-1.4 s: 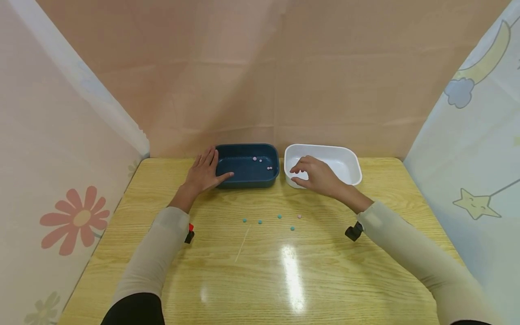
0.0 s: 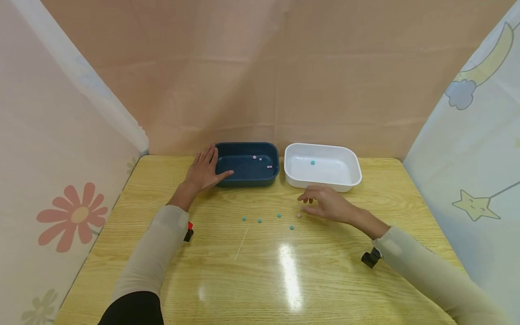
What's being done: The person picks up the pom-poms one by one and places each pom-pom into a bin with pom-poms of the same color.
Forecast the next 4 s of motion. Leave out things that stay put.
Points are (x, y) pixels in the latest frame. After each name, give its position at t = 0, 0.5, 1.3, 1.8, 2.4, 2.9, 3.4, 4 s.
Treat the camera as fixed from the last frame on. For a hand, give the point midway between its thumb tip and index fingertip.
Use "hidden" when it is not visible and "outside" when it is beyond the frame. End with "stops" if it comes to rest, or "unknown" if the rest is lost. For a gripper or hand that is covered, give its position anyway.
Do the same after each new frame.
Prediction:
small pink pom-pom: (298, 215) (298, 215) (298, 215) (299, 215) (298, 215) (297, 213) (298, 208) (295, 199)
right hand: (304, 207) (305, 213) (306, 217) (303, 218) (303, 218) (303, 217) (303, 212) (299, 202)

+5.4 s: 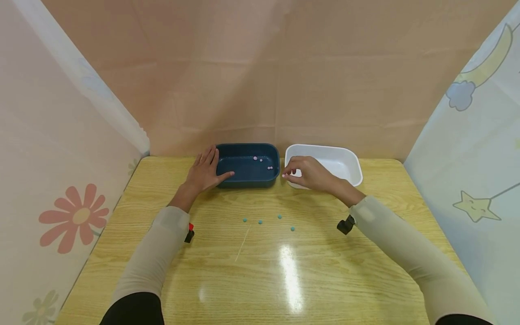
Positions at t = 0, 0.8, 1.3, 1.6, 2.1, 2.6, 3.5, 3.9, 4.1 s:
small pink pom-pom: (284, 175) (278, 167) (274, 164) (272, 161) (269, 157) (270, 156) (269, 162) stops
right hand: (287, 179) (283, 170) (278, 166) (275, 163) (272, 158) (273, 157) (275, 155) (281, 154) (286, 154)

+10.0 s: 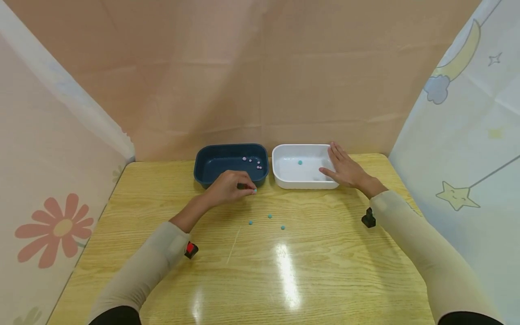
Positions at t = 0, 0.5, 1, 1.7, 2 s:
small blue pom-pom: (255, 191) (263, 181) (269, 172) (278, 161) (282, 159)
left hand: (258, 194) (267, 183) (272, 174) (283, 163) (286, 159)

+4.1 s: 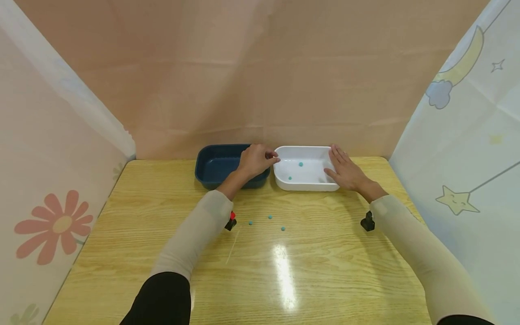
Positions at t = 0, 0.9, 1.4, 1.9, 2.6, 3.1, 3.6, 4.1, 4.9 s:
small blue pom-pom: (250, 223) (250, 223) (250, 223) (250, 223) (250, 223) (250, 223) (252, 222) (252, 222) (261, 213)
left hand: (283, 159) (278, 173) (271, 184) (263, 201) (255, 216) (255, 222) (255, 226) (256, 226) (264, 215)

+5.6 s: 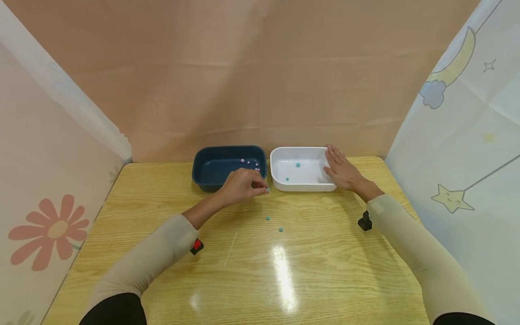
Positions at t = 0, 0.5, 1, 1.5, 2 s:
small blue pom-pom: (267, 190) (272, 178) (278, 167) (281, 161) (281, 157)
left hand: (272, 192) (276, 180) (282, 168) (285, 161) (285, 157)

